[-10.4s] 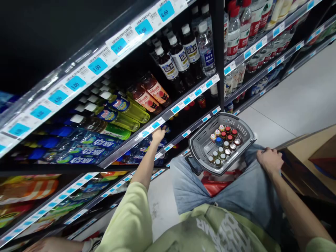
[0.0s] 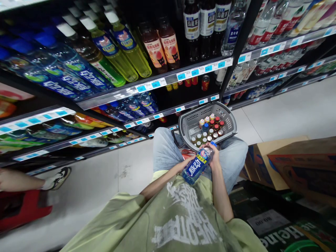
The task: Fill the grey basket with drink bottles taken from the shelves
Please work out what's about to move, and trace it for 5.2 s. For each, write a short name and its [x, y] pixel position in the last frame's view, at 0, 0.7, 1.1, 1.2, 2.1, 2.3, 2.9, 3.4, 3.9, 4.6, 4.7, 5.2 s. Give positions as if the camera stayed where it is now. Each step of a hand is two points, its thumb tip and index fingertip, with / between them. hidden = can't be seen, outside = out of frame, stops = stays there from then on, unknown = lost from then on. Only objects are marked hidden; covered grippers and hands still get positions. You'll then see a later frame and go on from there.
blue sports drink bottle with blue cap: [198, 165] [199, 165] [199, 164] [199, 165] [199, 165] [199, 164] [197, 164] [195, 165] [193, 158] [189, 128] [190, 126] [194, 131]
left hand: [195, 156]/[203, 167] [196, 156]/[201, 163] [200, 157]/[202, 158] [202, 159]/[200, 156] [203, 163]/[197, 157] [201, 163]/[197, 155] [196, 160]/[200, 158] [213, 145]/[210, 144] [199, 140]/[195, 142] [194, 125]/[191, 123] [194, 124]/[191, 122] [196, 131]/[195, 128]
right hand: [209, 143]/[207, 145] [209, 144]/[208, 145] [209, 143]/[208, 143] [207, 143]/[207, 142] [206, 143]/[207, 141] [208, 143]/[207, 141] [206, 147]/[204, 141] [203, 150]/[203, 142] [194, 158]/[192, 146] [236, 143]/[238, 142] stops

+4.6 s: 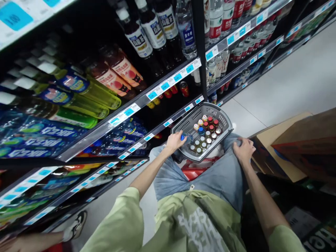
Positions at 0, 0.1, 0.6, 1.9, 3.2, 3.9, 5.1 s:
blue sports drink bottle with blue cap: [182, 141] [182, 139] [191, 139] [193, 137] stops
left hand: [186, 137]/[182, 136] [187, 135]/[183, 133] [193, 139]/[191, 136] [191, 144]/[193, 140] [197, 161]/[200, 157] [185, 152]/[188, 151] unknown

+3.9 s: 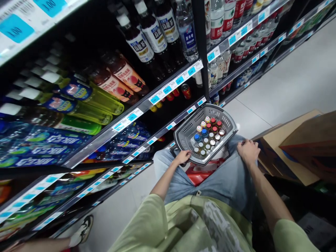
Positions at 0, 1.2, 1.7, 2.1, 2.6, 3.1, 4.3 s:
yellow-green tea bottle with white cap: hidden hidden hidden hidden [154, 121] [166, 137] [240, 198]

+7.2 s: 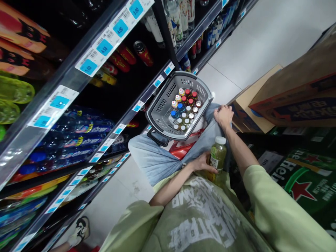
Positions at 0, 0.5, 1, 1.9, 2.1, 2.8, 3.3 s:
yellow-green tea bottle with white cap: [217, 157] [217, 157] [209, 155] [208, 154] [208, 154] [207, 154] [196, 155]
left hand: [218, 174]/[223, 157] [215, 178]/[222, 156] [211, 159]/[215, 156] [212, 157]/[215, 155] [213, 157]/[215, 153] [203, 150]/[212, 151] [198, 163]/[199, 143]

